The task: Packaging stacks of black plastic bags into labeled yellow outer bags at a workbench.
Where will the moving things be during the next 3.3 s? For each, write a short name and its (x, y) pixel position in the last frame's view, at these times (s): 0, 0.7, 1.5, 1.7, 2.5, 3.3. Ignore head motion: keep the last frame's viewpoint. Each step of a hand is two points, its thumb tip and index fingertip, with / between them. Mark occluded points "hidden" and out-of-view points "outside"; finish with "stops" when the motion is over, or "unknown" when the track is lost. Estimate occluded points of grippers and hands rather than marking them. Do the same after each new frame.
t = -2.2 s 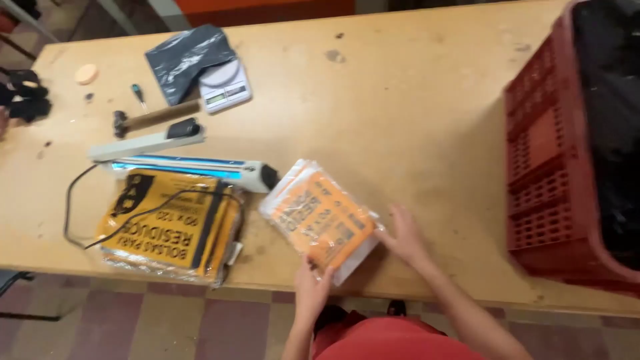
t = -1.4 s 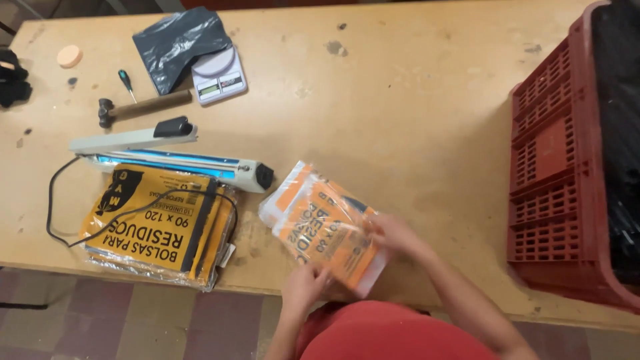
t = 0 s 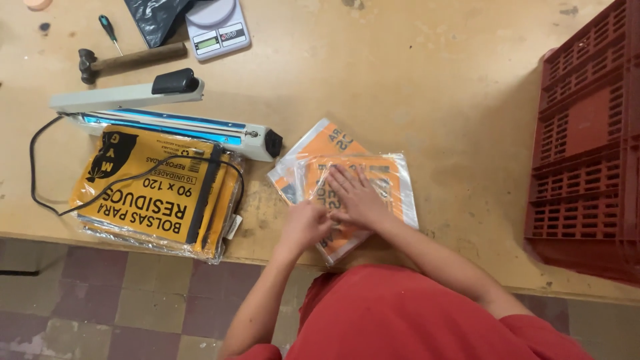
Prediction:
stack of yellow 60x90 labeled bags: (358, 193) (358, 196) (359, 196) (359, 196) (343, 192) (336, 183)
clear plastic wrapper: (350, 190) (341, 194) (342, 199) (341, 197) (329, 194) (460, 80)
left hand: (334, 221)/(324, 224) (283, 215)/(265, 195) (280, 213)/(282, 218) (273, 219)/(268, 219) (301, 221)/(299, 222) (299, 209)/(295, 200)
right hand: (330, 217)/(325, 177) (301, 221)/(291, 201) (321, 198)/(322, 199) (336, 202)/(335, 197) (372, 169)/(378, 169) (483, 64)/(471, 72)

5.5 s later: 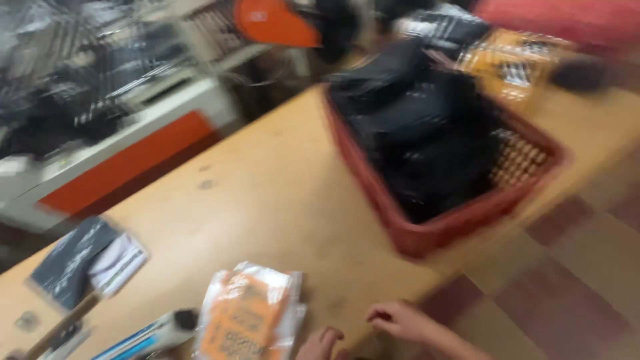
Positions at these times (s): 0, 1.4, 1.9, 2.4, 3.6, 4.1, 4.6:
white plastic crate: hidden hidden hidden (619, 200) hidden (296, 198) (201, 142)
right hand: (372, 324)/(367, 324) (620, 198)/(609, 207) (577, 177)/(584, 169) (639, 222)/(639, 216) unknown

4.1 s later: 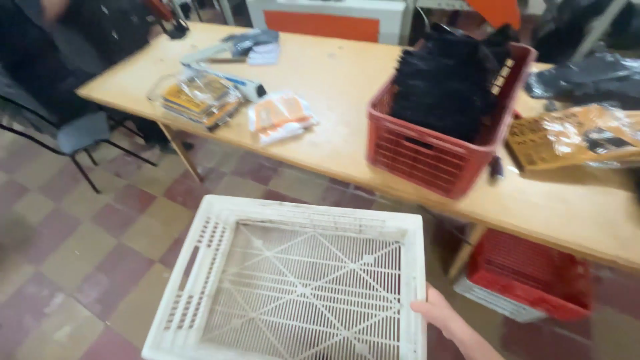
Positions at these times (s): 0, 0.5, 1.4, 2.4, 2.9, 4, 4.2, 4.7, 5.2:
stack of yellow 60x90 labeled bags: (280, 113) (280, 113) (280, 113) (280, 113) (280, 113) (164, 359) (163, 354) outside outside
white plastic crate: (298, 285) (242, 209) (247, 200) (285, 244) (283, 233) (290, 242) stops
right hand: (416, 305)/(405, 283) (378, 225)/(379, 202) (380, 198)/(383, 194) (365, 214)/(369, 209) (333, 222)/(349, 207) outside/(292, 359) outside/(293, 358) outside outside

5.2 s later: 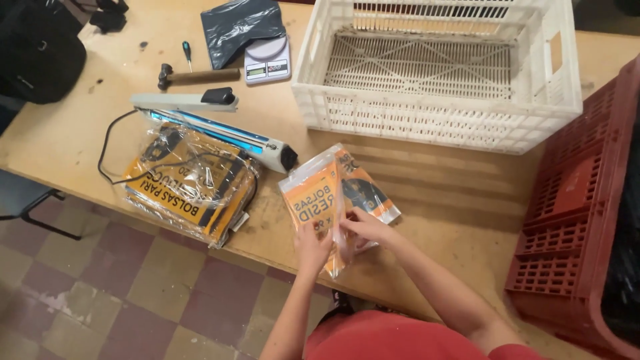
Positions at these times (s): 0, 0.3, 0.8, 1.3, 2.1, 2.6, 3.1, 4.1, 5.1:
left hand: (335, 228)/(319, 225) (326, 211)/(322, 215) (315, 217)/(318, 216) (312, 229)/(319, 217) (333, 212)/(331, 210) (284, 231)/(282, 228) (356, 235)/(352, 214) (285, 222)/(274, 211) (289, 221)/(282, 213)
right hand: (337, 219)/(344, 215) (323, 233)/(341, 217) (336, 218)/(354, 210) (344, 223)/(351, 214) (341, 215)/(347, 214) (376, 213)/(398, 200) (368, 221)/(390, 204) (374, 221)/(400, 204) (298, 256)/(313, 224)

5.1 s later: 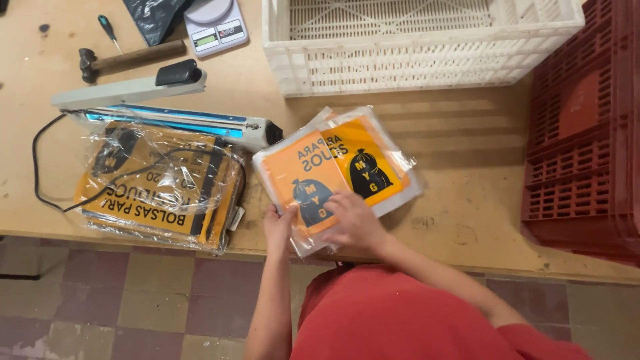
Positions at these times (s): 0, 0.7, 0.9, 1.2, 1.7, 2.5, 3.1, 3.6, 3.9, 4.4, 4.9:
left hand: (297, 207)/(286, 199) (292, 206)/(291, 203) (295, 209)/(292, 207) (302, 203)/(295, 200) (296, 204)/(293, 203) (294, 206)/(290, 215) (300, 207)/(295, 213) (301, 209)/(293, 216) (301, 208)/(293, 216) (299, 212)/(291, 217) (300, 218)/(293, 222)
right hand: (321, 242)/(328, 204) (338, 191)/(338, 188) (404, 172)/(408, 168) (309, 234)/(315, 205) (384, 166)/(392, 153) (303, 229)/(309, 208) (314, 200)/(319, 198) (347, 188)/(354, 173) (314, 218)/(315, 208) (408, 156)/(406, 149) (330, 208)/(324, 181)

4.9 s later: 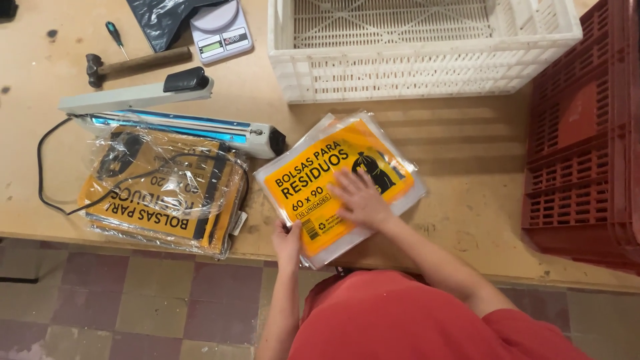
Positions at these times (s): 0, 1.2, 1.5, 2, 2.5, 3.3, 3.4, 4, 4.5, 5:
stack of yellow 60x90 labeled bags: (339, 188) (340, 206) (359, 214) (383, 209) (391, 211) (411, 154) (413, 152) (421, 154) stops
folded stack of pale orange labeled bags: (327, 124) (327, 124) (327, 124) (357, 139) (345, 169) (327, 244) (330, 245) (329, 261) (326, 257) (328, 254)
folded pale orange labeled bag: hidden hidden hidden hidden hidden (302, 193) (304, 190) (305, 193) (276, 211) (314, 240)
left hand: (302, 220)/(296, 224) (340, 162)/(324, 147) (357, 179)/(351, 167) (344, 144)/(313, 142) (338, 165)/(328, 166) (275, 217)/(258, 216) (272, 229)/(255, 226) (317, 260)/(315, 266) (314, 257)/(311, 261) (293, 272)/(306, 260)
right hand: (333, 210)/(326, 184) (391, 193)/(399, 188) (397, 209)/(405, 192) (421, 206)/(426, 202) (435, 208)/(442, 204) (450, 162)/(463, 154) (450, 156)/(477, 134) (317, 227)/(315, 212) (300, 212)/(306, 208) (330, 214)/(334, 210)

